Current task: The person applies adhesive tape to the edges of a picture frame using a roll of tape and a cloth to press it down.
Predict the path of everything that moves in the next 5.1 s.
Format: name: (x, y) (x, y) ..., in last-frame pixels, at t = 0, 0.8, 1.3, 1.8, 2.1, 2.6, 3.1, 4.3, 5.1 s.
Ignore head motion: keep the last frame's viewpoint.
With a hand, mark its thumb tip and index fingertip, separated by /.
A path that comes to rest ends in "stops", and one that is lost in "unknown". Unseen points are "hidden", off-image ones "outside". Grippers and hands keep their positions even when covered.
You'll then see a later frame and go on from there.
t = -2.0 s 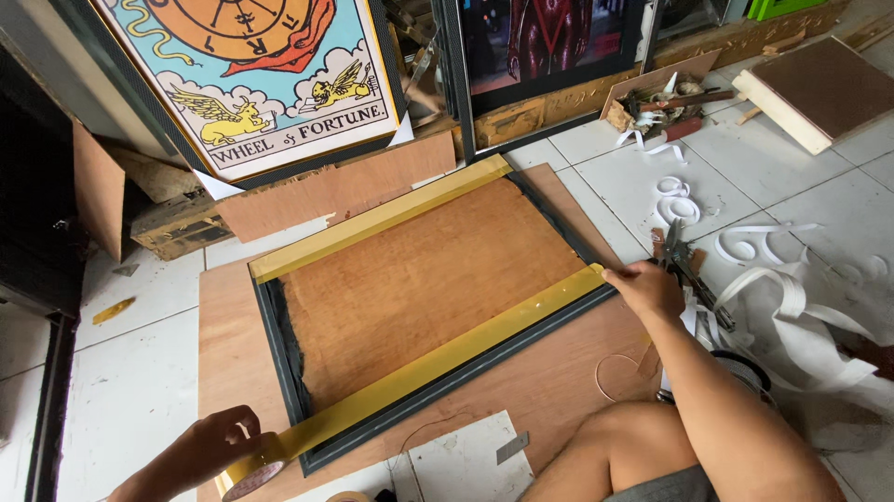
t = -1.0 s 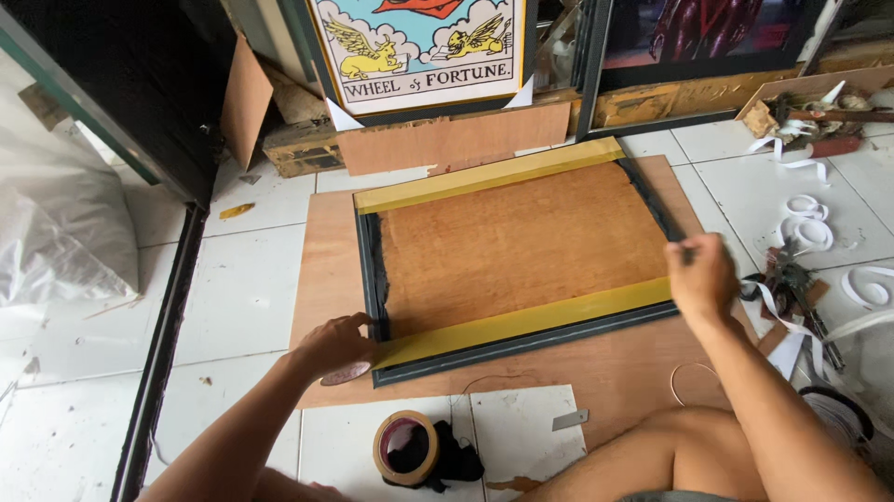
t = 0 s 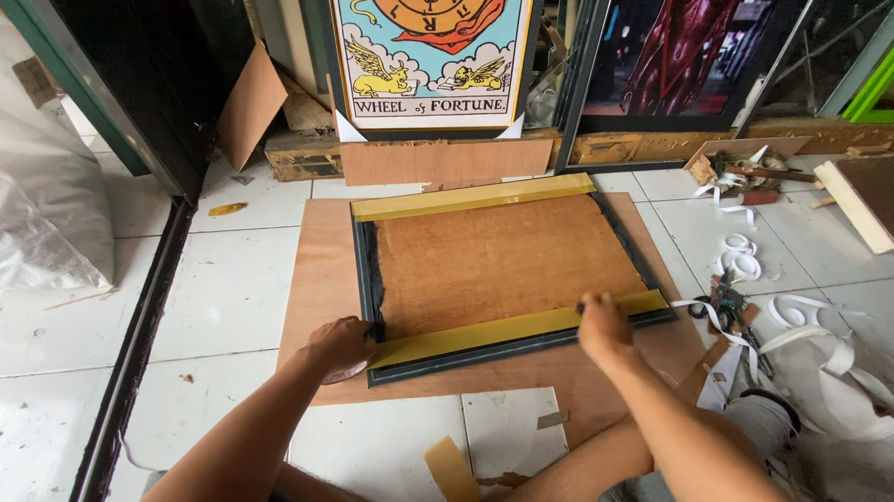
black cloth: (584, 308) (654, 297) (669, 297) (432, 342) (463, 333) (376, 343) (369, 381) (535, 344) (535, 344)
left hand: (374, 344)/(368, 343) (377, 334)/(377, 338) (373, 341)/(371, 342) (381, 339)/(372, 342) (370, 342)/(370, 331) (348, 355)/(368, 331) (349, 354)/(370, 330) (356, 353)/(373, 336) (358, 350)/(372, 334)
right hand: (584, 324)/(583, 298) (651, 318)/(632, 290) (664, 308)/(657, 284) (442, 362)/(426, 341) (462, 358)/(453, 336) (391, 370)/(366, 353) (390, 389)/(363, 373) (390, 339)/(404, 350) (381, 377)/(392, 385)

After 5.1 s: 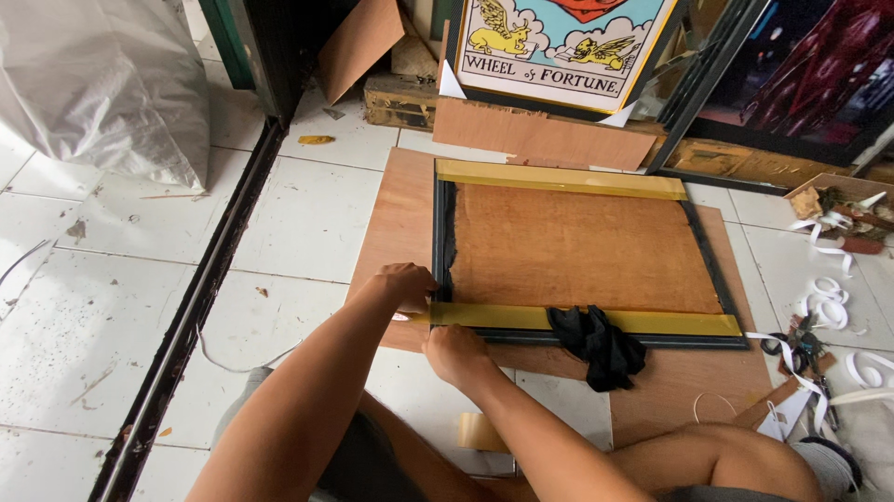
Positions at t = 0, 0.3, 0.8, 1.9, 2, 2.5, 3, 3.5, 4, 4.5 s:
yellow translucent tape roll: (408, 312) (408, 305) (386, 301) (365, 310) stops
tan tape roll with pink core: (482, 432) (482, 432) (482, 432) (520, 363) (514, 363) (494, 369) (531, 336) (532, 347) (431, 333) (409, 331)
black cloth: (598, 344) (598, 344) (588, 357) (685, 409) stops
small metal cutter blade: hidden (547, 376) (592, 388) stops
left hand: (421, 305)/(434, 293) (431, 305)/(418, 289) (404, 318)/(391, 300) (553, 372)/(561, 364) (544, 358)/(555, 358) (527, 339)/(526, 369) (552, 350)/(548, 311) (540, 351)/(539, 353) (469, 304)/(457, 312) (476, 318)/(452, 299)
right hand: (437, 336)/(444, 346) (537, 381)/(554, 386) (604, 353)/(588, 344) (577, 377)/(576, 346) (576, 380)/(580, 351) (564, 390)/(562, 341) (571, 332)/(575, 335) (578, 326)/(595, 326) (752, 313)/(780, 322) (745, 331)/(773, 341)

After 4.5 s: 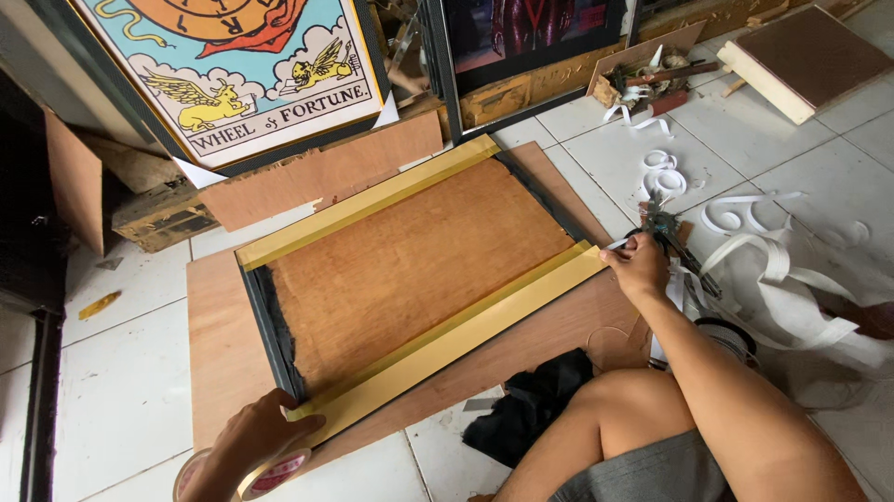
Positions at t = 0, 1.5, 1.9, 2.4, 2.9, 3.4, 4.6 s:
black cloth: (528, 406) (528, 406) (528, 406) (528, 406) (508, 428) (477, 337) (586, 265)
left hand: (323, 419)/(298, 408) (320, 430)/(286, 424) (316, 433)/(288, 425) (320, 435)/(283, 422) (323, 430)/(288, 410) (326, 434)/(292, 409) (325, 424)/(290, 401)
right hand: (600, 254)/(625, 250) (596, 246)/(615, 255) (599, 246)/(618, 254) (599, 245)/(617, 253) (535, 431)/(529, 382) (481, 343)/(486, 324) (593, 270)/(589, 250)

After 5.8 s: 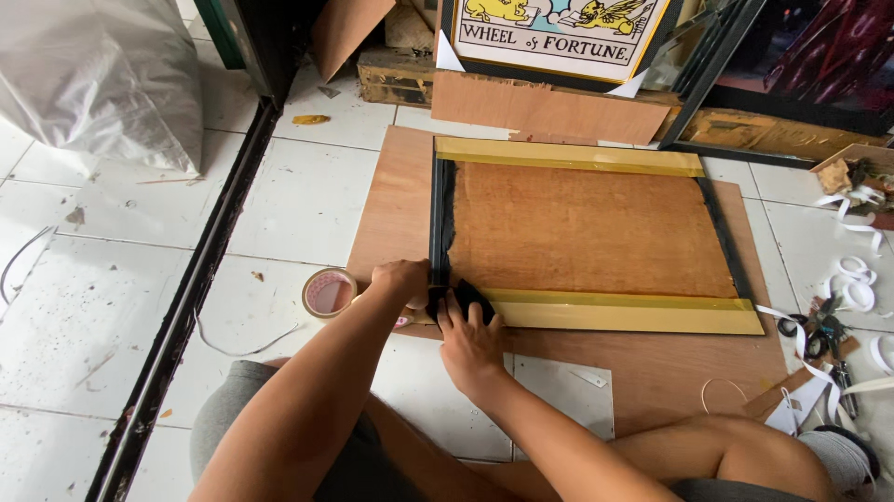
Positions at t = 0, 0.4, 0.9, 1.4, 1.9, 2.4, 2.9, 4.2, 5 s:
black picture frame with brown backing: (587, 233) (587, 233) (587, 233) (587, 233) (587, 233) (587, 233) (587, 233) (596, 241) (580, 251)
tan tape roll with pink core: (402, 317) (399, 315) (396, 314) (399, 311) (411, 308) (392, 299) (396, 299) hidden (378, 281)
black cloth: (462, 303) (450, 300) (529, 315) (745, 377) stops
small metal cutter blade: (588, 376) (588, 376) (588, 376) (588, 376) (574, 366) (442, 289) (438, 291) (577, 397) (577, 397)
left hand: (416, 301)/(425, 272) (415, 296)/(426, 271) (418, 293)/(426, 275) (418, 307)/(428, 272) (428, 294)/(434, 264) (426, 295)/(425, 265) (425, 293)/(421, 265) (439, 275)/(406, 248) (455, 232)/(439, 209)
right hand: (454, 342)/(443, 305) (443, 335)/(428, 312) (532, 344)/(526, 316) (656, 358)/(657, 342) (570, 374)/(576, 366) (444, 293)/(452, 309) (442, 295)/(449, 308) (759, 273)/(774, 274) unknown

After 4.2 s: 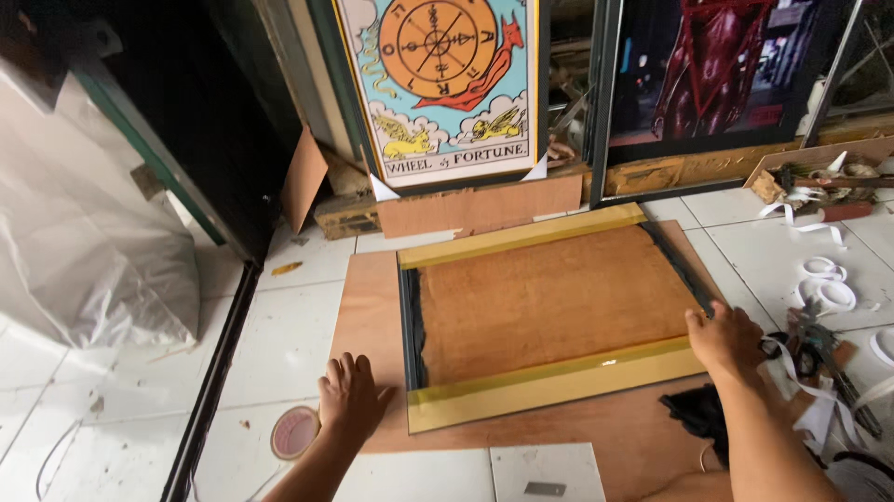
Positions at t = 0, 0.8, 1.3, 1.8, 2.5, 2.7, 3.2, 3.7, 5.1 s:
black picture frame with brown backing: (552, 311) (531, 327) (516, 338) stops
yellow translucent tape roll: (295, 434) (295, 434) (295, 434) (282, 437) (521, 419) (531, 440) (473, 487) (483, 485) outside
tan tape roll with pink core: hidden (336, 408) (344, 390) stops
left hand: (395, 387)/(359, 370) (399, 344)/(381, 327) (340, 414)/(356, 380) (294, 444)/(295, 414) (519, 446)/(506, 436) (537, 464)/(528, 448) outside/(475, 499) (496, 491)/(482, 478) (419, 486)/(416, 449)

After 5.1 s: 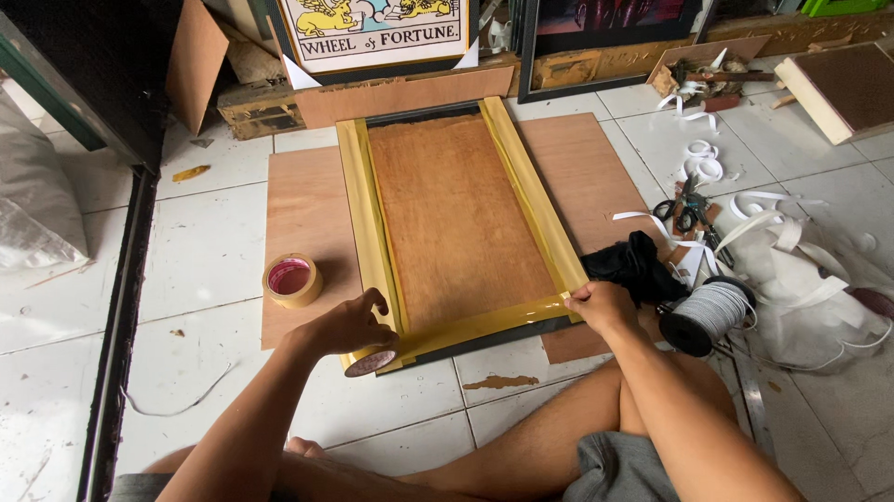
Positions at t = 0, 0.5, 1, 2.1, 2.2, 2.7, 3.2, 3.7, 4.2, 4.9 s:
black picture frame with brown backing: (454, 223) (454, 223) (454, 223) (454, 223) (454, 223) (454, 223) (454, 223) (454, 223) (482, 194) (460, 222)
yellow translucent tape roll: (369, 357) (372, 356) (348, 355) (360, 356) (360, 359) (353, 361) (349, 358) (351, 360) (389, 305) (362, 360)
black cloth: (633, 268) (633, 268) (633, 268) (540, 317) (447, 347) (567, 315) (406, 355) (625, 295) (649, 295) (649, 295)
small metal cutter blade: hidden hidden hidden hidden hidden hidden hidden hidden (479, 342) (449, 370)
left hand: (389, 341)/(380, 315) (400, 340)/(376, 336) (361, 338)/(351, 344) (393, 334)/(380, 323) (391, 333)/(380, 324) (381, 342)/(376, 332) (376, 339)/(374, 330) (363, 331)/(361, 332) (400, 261)/(412, 259) (382, 338)/(384, 331)
right hand: (567, 303)/(573, 299) (573, 287)/(592, 288) (573, 299)/(591, 290) (507, 345)/(519, 307) (424, 384)/(423, 349) (555, 340)/(554, 308) (417, 379)/(388, 351) (636, 299)/(651, 259) (501, 359)/(485, 347) (449, 387)/(458, 383)

